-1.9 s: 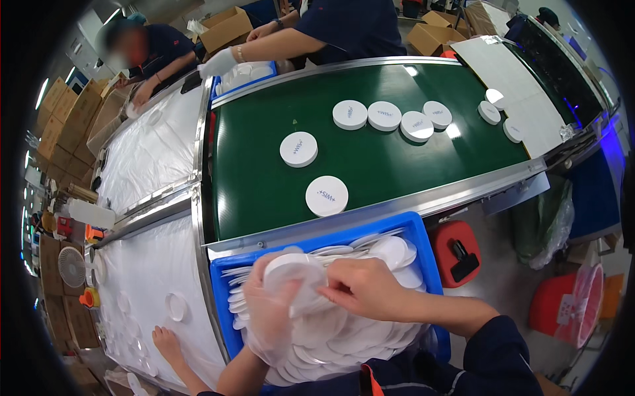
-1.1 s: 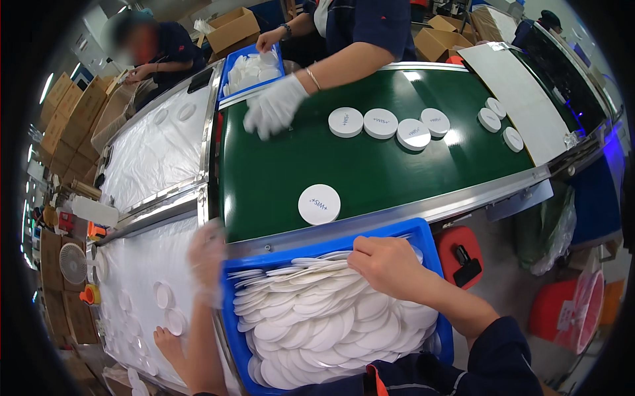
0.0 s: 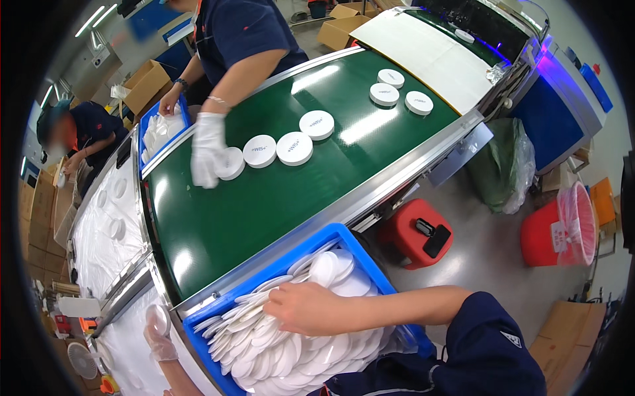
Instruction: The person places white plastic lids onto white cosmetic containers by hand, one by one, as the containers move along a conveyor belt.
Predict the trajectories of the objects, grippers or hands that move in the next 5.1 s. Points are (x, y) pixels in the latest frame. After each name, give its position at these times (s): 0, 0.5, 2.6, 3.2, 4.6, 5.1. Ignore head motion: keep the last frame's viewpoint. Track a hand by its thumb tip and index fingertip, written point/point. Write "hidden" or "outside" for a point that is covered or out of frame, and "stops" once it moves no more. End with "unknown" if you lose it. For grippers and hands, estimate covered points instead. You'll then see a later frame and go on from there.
white WIS jar lid: (158, 320) (151, 348) stops
white WIS jar lid: (260, 150) (260, 150) (192, 271) (210, 275) (192, 319) (169, 342)
thin white liner disc: (158, 320) (153, 334) (153, 334) (153, 334) (153, 334) hidden
left hand: (150, 318)/(151, 308) (222, 219)/(210, 198) (174, 284)/(199, 256) (196, 301)/(208, 277) (199, 309)/(196, 318) (182, 329)/(178, 335)
right hand: (276, 318)/(280, 308) (286, 324)/(286, 319) (269, 329)/(242, 322) (238, 286)/(245, 283) (233, 308)/(232, 290) (261, 319)/(259, 315)

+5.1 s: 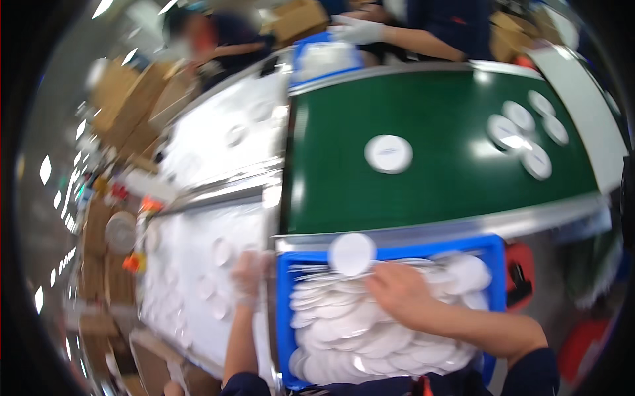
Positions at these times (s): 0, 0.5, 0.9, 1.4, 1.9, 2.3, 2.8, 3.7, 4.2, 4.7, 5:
white WIS jar lid: (248, 267) (223, 288) hidden hidden hidden hidden hidden hidden hidden hidden hidden
white WIS jar lid: (503, 132) (503, 132) (503, 132) (503, 132) (503, 132) (476, 134) (478, 349) (464, 368) (447, 367) (440, 367) (450, 375)
thin white liner disc: (352, 254) (352, 254) (352, 254) (352, 254) (365, 252) (429, 258) hidden hidden hidden hidden hidden
left hand: (263, 258)/(254, 262) (228, 280)/(226, 282) (234, 266)/(223, 256) (339, 194)/(322, 175) (421, 151)/(411, 128) (470, 156)/(457, 118) (429, 341)/(399, 289) (435, 362)/(403, 330) (429, 368)/(383, 339) (424, 368)/(371, 339) (434, 367)/(391, 333)
right hand: (375, 292)/(376, 287) (380, 295)/(378, 290) (382, 293)/(378, 286) (366, 279)/(376, 272) (379, 245)/(379, 247) (448, 250)/(455, 256) (427, 298)/(435, 296) (413, 337)/(417, 317) (416, 337)/(420, 321) (411, 340)/(419, 321) (412, 341)/(418, 324)

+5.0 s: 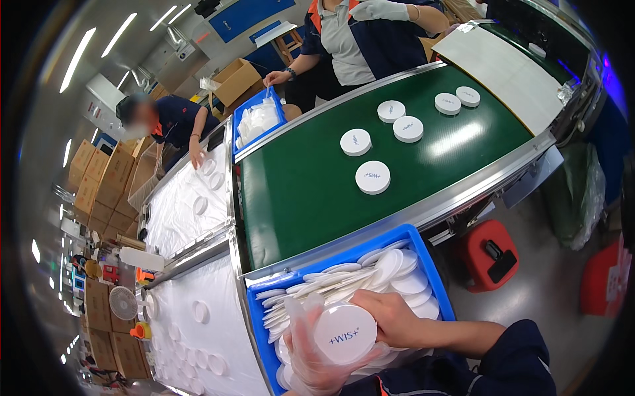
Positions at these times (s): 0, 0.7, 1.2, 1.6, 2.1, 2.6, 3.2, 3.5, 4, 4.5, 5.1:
white WIS jar lid: (344, 334) (343, 332) (309, 310) (327, 316) (335, 322) (227, 323) (216, 335) stops
white WIS jar lid: (373, 177) (373, 177) (373, 177) (373, 177) (373, 177) (373, 177) (296, 198) (274, 207) (228, 274) (258, 267) (273, 272)
thin white liner disc: hidden hidden (326, 300) (329, 314) (336, 322) (227, 322) hidden hidden hidden hidden hidden
thin white liner disc: hidden hidden hidden hidden hidden hidden hidden hidden (317, 314) (299, 260) (300, 269)
left hand: (378, 346)/(298, 308) (368, 339)/(299, 302) (270, 314)/(312, 286) (333, 316)/(321, 298) (336, 316)/(321, 299) (220, 322)/(223, 322) (330, 214)/(309, 188) (323, 204)/(307, 189) (260, 249)/(291, 234) (302, 265)/(292, 251) (315, 294)/(306, 286)
right hand: (351, 327)/(349, 311) (352, 324)/(350, 309) (350, 302)/(354, 299) (344, 311)/(351, 302) (351, 316)/(347, 302) (348, 321)/(347, 315) (336, 318)/(339, 315) (348, 314)/(352, 310) (321, 298)/(326, 295) (310, 256)/(317, 251) (301, 255)/(309, 262)

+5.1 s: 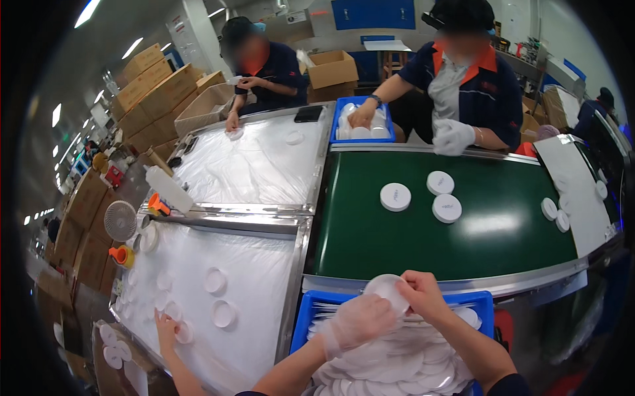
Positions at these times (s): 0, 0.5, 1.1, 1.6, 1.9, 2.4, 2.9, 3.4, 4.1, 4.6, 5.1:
white WIS jar lid: (386, 295) (233, 276) (236, 293) stops
white WIS jar lid: (395, 197) (395, 197) (388, 211) (374, 270) (357, 275) (399, 318) (404, 325) (404, 329) (408, 332) (396, 317) (245, 272)
left hand: (390, 325)/(388, 315) (247, 271)/(232, 266) (401, 226)/(377, 193) (397, 285)/(368, 244) (381, 287)/(356, 251) (419, 335)/(401, 281) (424, 342)/(413, 282) (418, 347)/(410, 285) (425, 344)/(423, 286) (386, 302)/(395, 292) (300, 245)/(279, 228)
right hand: (394, 283)/(396, 291) (357, 349)/(367, 343) (357, 357)/(361, 353) (364, 344)/(359, 339) (396, 345)/(397, 341) (422, 298)/(418, 305) (428, 299)/(419, 311) (430, 299)/(415, 307) (438, 296)/(408, 305) (452, 304)/(413, 286) (406, 313)/(404, 307)

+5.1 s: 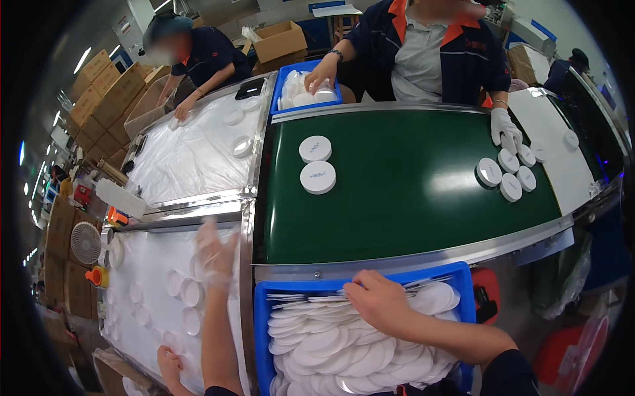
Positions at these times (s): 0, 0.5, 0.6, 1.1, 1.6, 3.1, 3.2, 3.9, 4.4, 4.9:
white WIS jar lid: (317, 177) (336, 202) (347, 236) (329, 268) (238, 236) (214, 260) stops
white WIS jar lid: (316, 149) (316, 149) (316, 149) (316, 149) (316, 149) (221, 345) (244, 353) (207, 355) (200, 358) (200, 358)
white WIS jar lid: (489, 172) (489, 172) (489, 172) (489, 172) (489, 172) (489, 172) (489, 172) (468, 198) (326, 318) outside
thin white liner disc: hidden (349, 260) (367, 223) (328, 269) (240, 236) hidden hidden hidden hidden hidden
thin white liner disc: hidden hidden hidden hidden hidden hidden (262, 330) (207, 356) hidden hidden
left hand: (236, 234)/(212, 220) (316, 186)/(340, 189) (320, 207)/(356, 213) (333, 263)/(330, 256) (229, 239)/(235, 224) (195, 343)/(209, 316) (218, 357)/(231, 333) (219, 345)/(208, 327) (297, 362)/(260, 335) (303, 388)/(238, 359)
right hand: (354, 298)/(349, 292) (365, 257)/(371, 253) (386, 225)/(389, 229) (351, 267)/(358, 264) (328, 292)/(333, 265) (279, 308)/(277, 305) (277, 329)/(284, 327) (448, 207)/(456, 201) (359, 297)/(356, 246) (320, 344)/(311, 336)

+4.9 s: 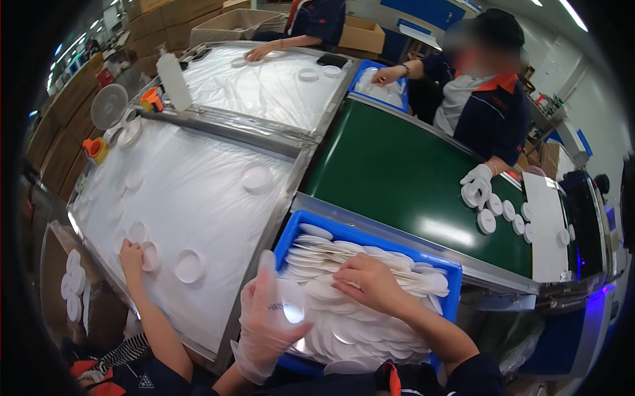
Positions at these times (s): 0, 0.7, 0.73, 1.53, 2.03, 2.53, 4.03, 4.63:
white WIS jar lid: (283, 303) (266, 326) (267, 326) (278, 327) (299, 314) (310, 320) hidden (406, 282)
thin white liner disc: hidden (363, 269) (366, 270) (363, 287) (325, 303) (327, 302) hidden (372, 276)
left hand: (311, 321)/(267, 267) (320, 343)/(268, 295) (321, 343)/(268, 294) (328, 345)/(280, 296) (302, 309)/(312, 301) (147, 244)/(150, 224) (410, 292)/(390, 256) (386, 296)/(371, 260)
right hand: (339, 284)/(335, 274) (384, 271)/(382, 266) (386, 272)/(384, 267) (382, 287)/(381, 288) (346, 301)/(348, 303) (359, 312)/(352, 278) (373, 304)/(367, 273) (384, 281)/(383, 251)

